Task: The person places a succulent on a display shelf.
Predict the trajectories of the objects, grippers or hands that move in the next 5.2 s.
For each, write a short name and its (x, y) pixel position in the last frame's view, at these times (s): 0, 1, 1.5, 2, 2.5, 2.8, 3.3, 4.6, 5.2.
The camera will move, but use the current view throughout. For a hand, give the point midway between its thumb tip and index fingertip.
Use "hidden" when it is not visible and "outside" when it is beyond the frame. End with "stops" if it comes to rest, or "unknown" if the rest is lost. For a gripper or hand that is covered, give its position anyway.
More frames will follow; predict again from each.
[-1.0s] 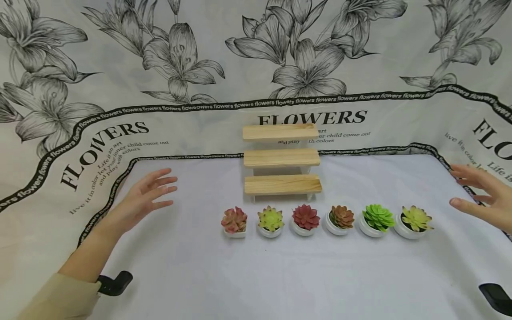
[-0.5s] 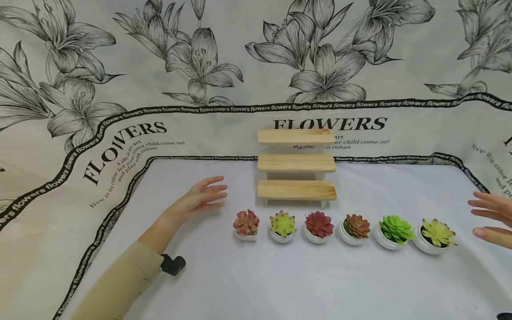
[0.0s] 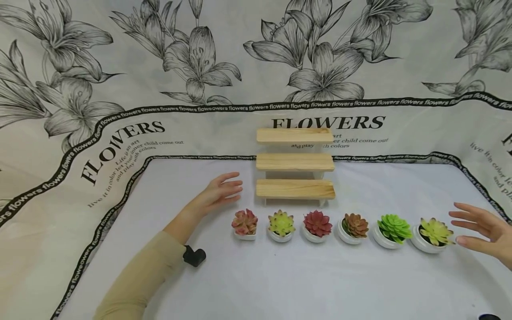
yellow-green succulent in white pot: (432, 235) (432, 235) (432, 236) (436, 229) (443, 210) (434, 194) (410, 168) (336, 132) (307, 125)
left hand: (246, 181) (263, 186) stops
right hand: (457, 217) (436, 227) (438, 231) (444, 225) (448, 207) (443, 192) (419, 168) (346, 130) (314, 125)

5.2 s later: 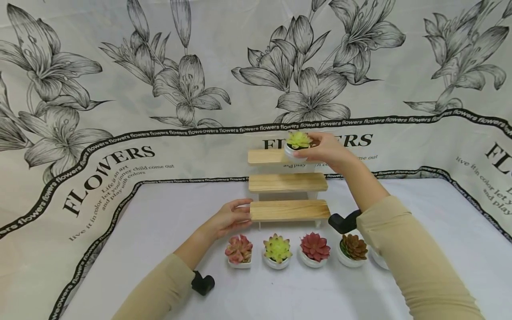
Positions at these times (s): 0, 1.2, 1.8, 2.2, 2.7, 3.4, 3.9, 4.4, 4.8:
yellow-green succulent in white pot: (298, 145) (270, 145) stops
right hand: (304, 145) (277, 143) (276, 143) (285, 143) (293, 143) (320, 148) (362, 172) (396, 198) (409, 219)

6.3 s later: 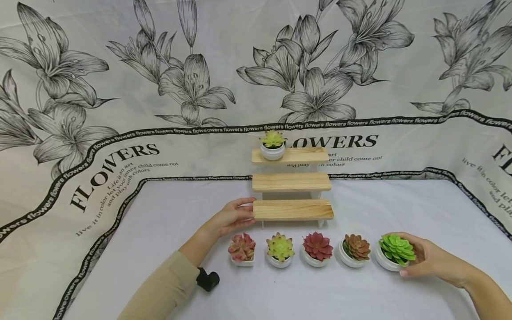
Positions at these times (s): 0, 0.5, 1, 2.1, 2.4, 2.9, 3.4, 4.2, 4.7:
bright green succulent in white pot: (394, 252) (392, 249) (396, 238) (391, 214) (387, 201) (382, 187) (369, 180) (349, 166) (330, 158)
right hand: (400, 251) (397, 249) (401, 237) (394, 213) (392, 201) (385, 189) (373, 180) (353, 164) (335, 157)

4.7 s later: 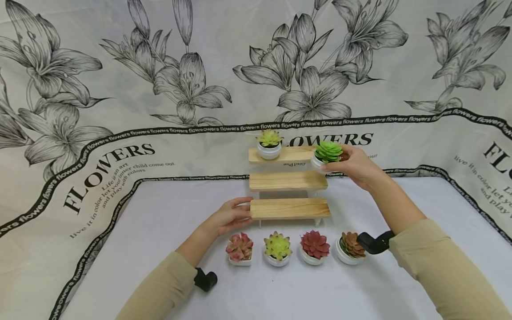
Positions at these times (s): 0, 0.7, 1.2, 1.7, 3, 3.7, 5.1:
bright green succulent in white pot: (326, 156) (306, 145) stops
right hand: (331, 156) (312, 144) (309, 141) (316, 139) (346, 164) (359, 189) (371, 236)

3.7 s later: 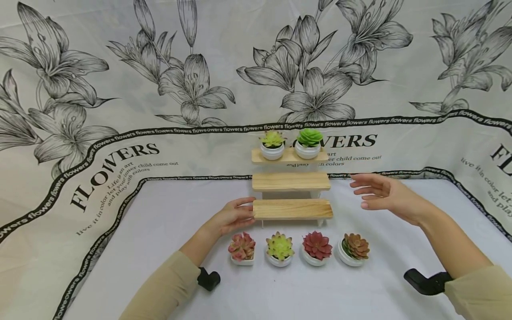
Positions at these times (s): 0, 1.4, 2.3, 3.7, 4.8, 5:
brown succulent in white pot: (354, 249) (354, 249) (354, 249) (351, 229) (330, 202) (324, 195)
right hand: (361, 190) (373, 238) (358, 247) (355, 226) (336, 200) (331, 193)

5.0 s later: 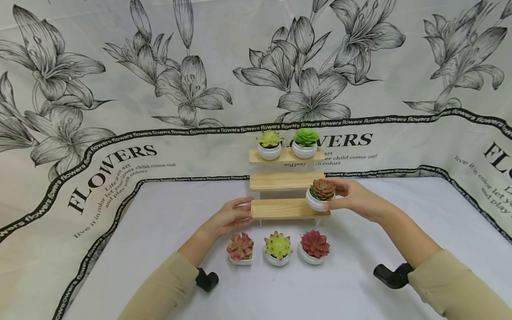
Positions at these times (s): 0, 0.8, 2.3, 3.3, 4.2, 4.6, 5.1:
brown succulent in white pot: (321, 194) (301, 178) (276, 173) stops
right hand: (328, 192) (307, 177) (284, 172) (294, 174) (316, 191) (329, 204) (335, 221)

